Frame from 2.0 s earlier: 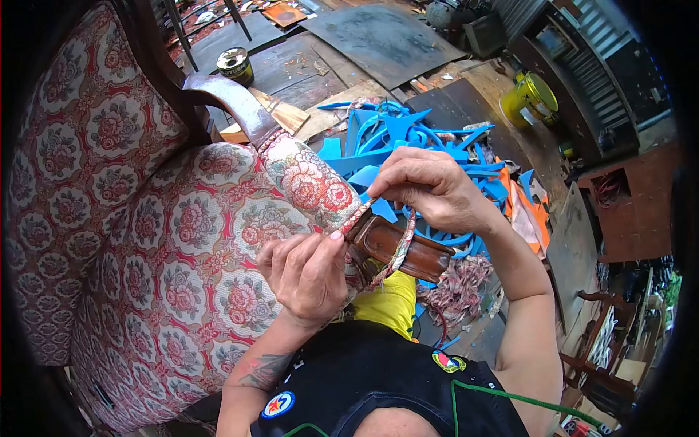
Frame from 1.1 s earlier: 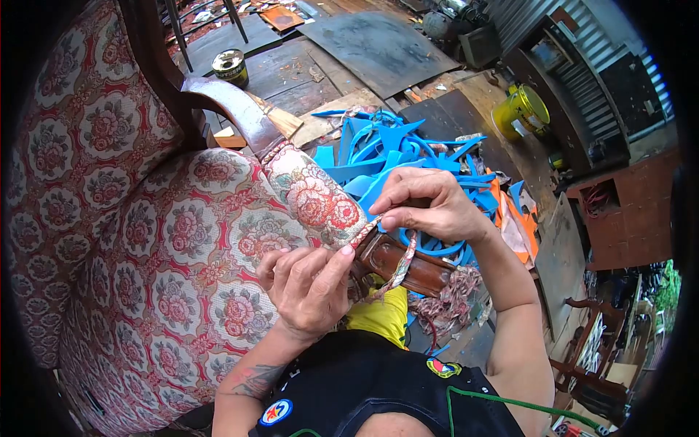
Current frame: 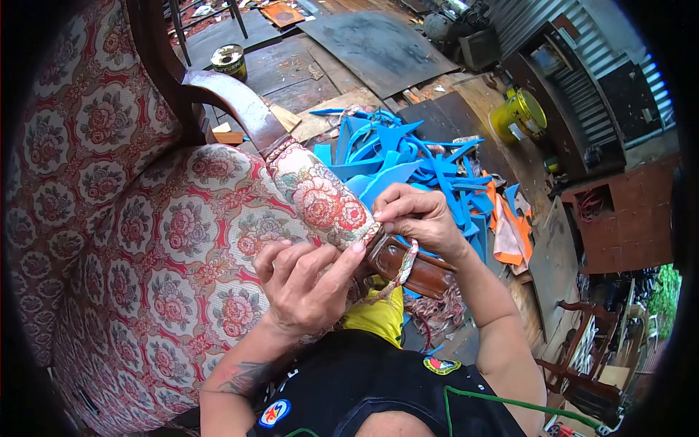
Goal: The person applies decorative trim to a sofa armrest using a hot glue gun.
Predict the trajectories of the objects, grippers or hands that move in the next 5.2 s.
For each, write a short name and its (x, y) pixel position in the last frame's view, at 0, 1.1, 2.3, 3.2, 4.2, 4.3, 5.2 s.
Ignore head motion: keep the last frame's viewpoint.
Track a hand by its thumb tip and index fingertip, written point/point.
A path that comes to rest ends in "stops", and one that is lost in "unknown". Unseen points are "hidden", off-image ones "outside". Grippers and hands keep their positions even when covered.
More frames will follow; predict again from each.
floral fabric trim strip: (410, 258) (411, 258) (408, 262) hidden hidden hidden (438, 213)
yellow hot glue gun: hidden hidden (402, 360) (402, 360) (406, 372) (413, 382) (530, 314)
left hand: (340, 264)/(356, 248) (340, 246)/(379, 226) (331, 268)/(384, 226) (332, 248)/(376, 214) (335, 258)/(388, 222) (335, 261)/(383, 219) (349, 253)/(399, 208)
right hand: (382, 232)/(376, 220) (385, 230)/(378, 217) (427, 312)/(431, 289) (460, 314)/(470, 306) (397, 382)/(395, 389) (405, 393)/(404, 400) (536, 342)/(533, 341)

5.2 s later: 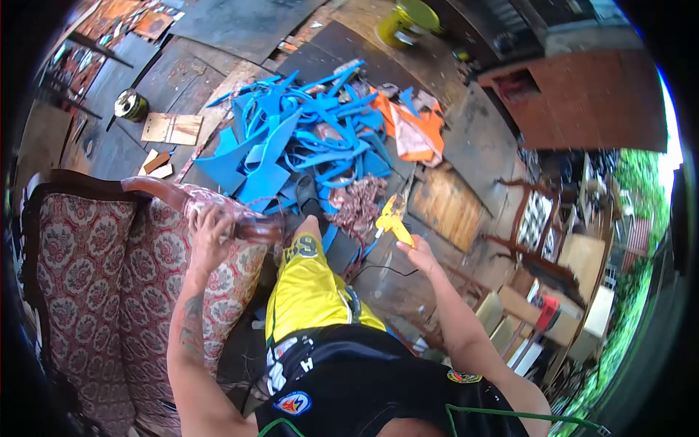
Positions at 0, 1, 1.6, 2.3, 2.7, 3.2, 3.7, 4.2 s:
floral fabric trim strip: (258, 204) (242, 197) (241, 194) (233, 205) (235, 202) (246, 200) (247, 197) (242, 206)
yellow hot glue gun: (392, 221) (307, 143) (297, 126) (252, 147) (225, 180) stops
left hand: (226, 241)/(232, 218) (223, 239)/(231, 218) (241, 222)/(229, 214) (246, 217)/(229, 219) (253, 217)/(232, 223) (255, 216)/(231, 226) (249, 209)/(232, 220) (246, 207)/(232, 217)
right hand: (397, 243)/(405, 239) (316, 155)/(325, 156) (308, 135)/(315, 137) (272, 151)/(272, 142) (242, 174)/(240, 166) (235, 180)/(230, 171) (226, 194)/(222, 197) (241, 211)/(235, 214)

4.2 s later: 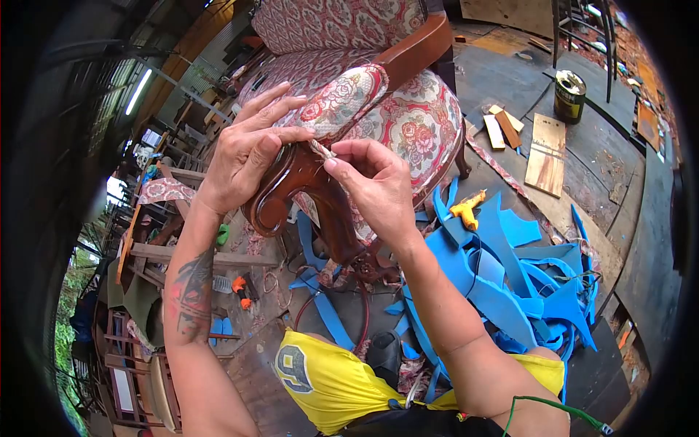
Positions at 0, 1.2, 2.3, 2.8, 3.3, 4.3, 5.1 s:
floral fabric trim strip: (333, 163) (324, 161) (324, 159) (323, 161) (339, 217) (380, 265) (411, 282)
left hand: (286, 142)/(309, 131) (297, 307)/(299, 309) (329, 278)/(325, 272) (299, 350)/(297, 354) (336, 346)/(330, 353) (329, 394)/(320, 395) (327, 368)/(315, 374)
right hand: (329, 161)/(332, 153) (324, 174)/(329, 159) (327, 170)/(331, 158) (325, 171)/(329, 157) (328, 171)/(337, 157) (369, 157)/(364, 149) (431, 106)/(425, 95)

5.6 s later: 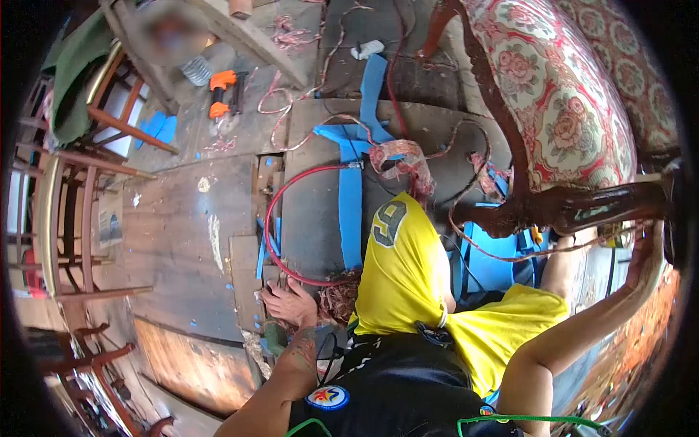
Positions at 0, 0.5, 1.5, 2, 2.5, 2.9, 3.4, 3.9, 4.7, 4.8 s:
floral fabric trim strip: (535, 255) (533, 253) (629, 251) (662, 230) (657, 235) (649, 252) (648, 251) (652, 265) (665, 243) (665, 243)
left hand: (290, 279)/(268, 283) (291, 280)/(268, 284) (390, 163)/(376, 150) unknown
right hand: (659, 226)/(654, 217) (666, 219)/(651, 217) (655, 218)/(653, 211) (649, 224)/(648, 215) (647, 241)/(647, 228) (641, 230)/(637, 220) (661, 234)/(655, 226) (672, 238)/(673, 223) (665, 232)/(674, 232) (664, 235)/(673, 235)

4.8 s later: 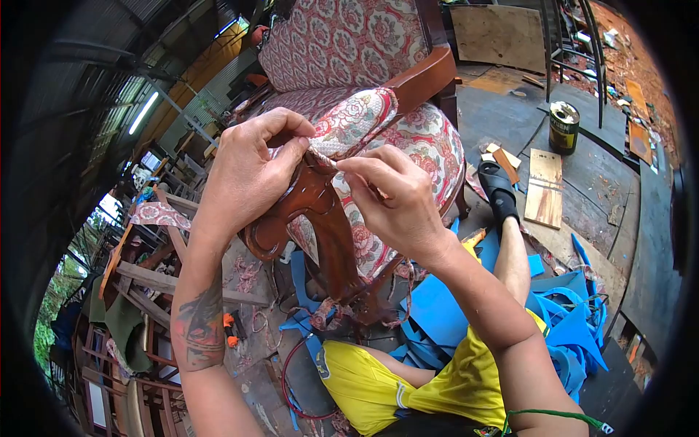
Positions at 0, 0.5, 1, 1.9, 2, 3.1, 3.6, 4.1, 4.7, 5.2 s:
floral fabric trim strip: (363, 180) (328, 172) (332, 172) (334, 173) (332, 172) (338, 177) (327, 190) (333, 263) (348, 236) (369, 237)
yellow hot glue gun: (472, 243) (472, 243) (472, 243) (472, 243) (472, 243) (472, 243) (472, 243) (472, 243) (470, 241) (520, 176)
left hand: (303, 140)/(305, 133) (292, 125)/(293, 121) (294, 123)/(294, 122) (262, 106)/(293, 137) (257, 113)/(291, 142) (303, 151)/(304, 151) (320, 150)/(307, 146) (304, 156)/(301, 143) (323, 171)/(307, 145) (336, 165)/(316, 147)
right hand: (354, 182)/(347, 167) (346, 194)/(337, 174) (350, 196)/(340, 174) (355, 197)/(340, 171) (354, 197)/(340, 172) (355, 206)/(343, 175) (338, 232)/(336, 198) (498, 215)/(493, 211) (467, 253)/(480, 246) (499, 190)/(502, 189)

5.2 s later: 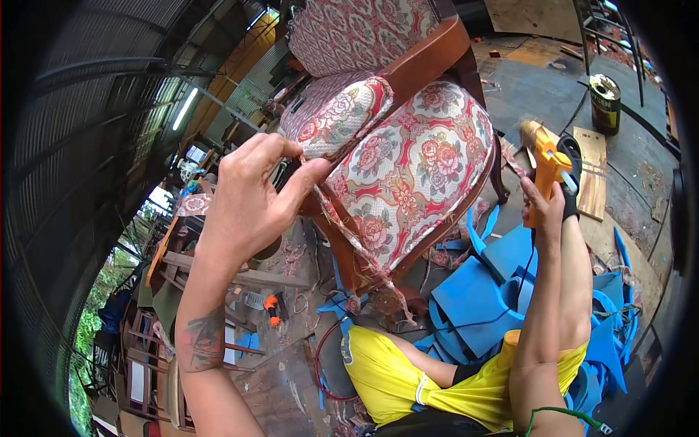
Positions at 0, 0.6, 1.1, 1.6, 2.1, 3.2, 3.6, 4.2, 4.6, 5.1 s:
floral fabric trim strip: (352, 240) (342, 256) (335, 256) (330, 255) (329, 254) (329, 252) (327, 251) (326, 251) (326, 251) hidden
yellow hot glue gun: (547, 164) (433, 212) (403, 206) (388, 205) (377, 210) (377, 209) (380, 211) (381, 212) (385, 212) (388, 211)
left hand: (313, 171)/(295, 155) (296, 166)/(292, 151) (288, 166)/(294, 150) stops
right hand: (526, 179)/(530, 177) (419, 259)/(419, 237) (383, 251)/(388, 231) (362, 247)/(373, 226) (354, 246)/(363, 221) (357, 243)/(366, 222) (359, 243)/(368, 225) (360, 244)/(369, 228) (364, 245)/(373, 229) (368, 247)/(374, 227)

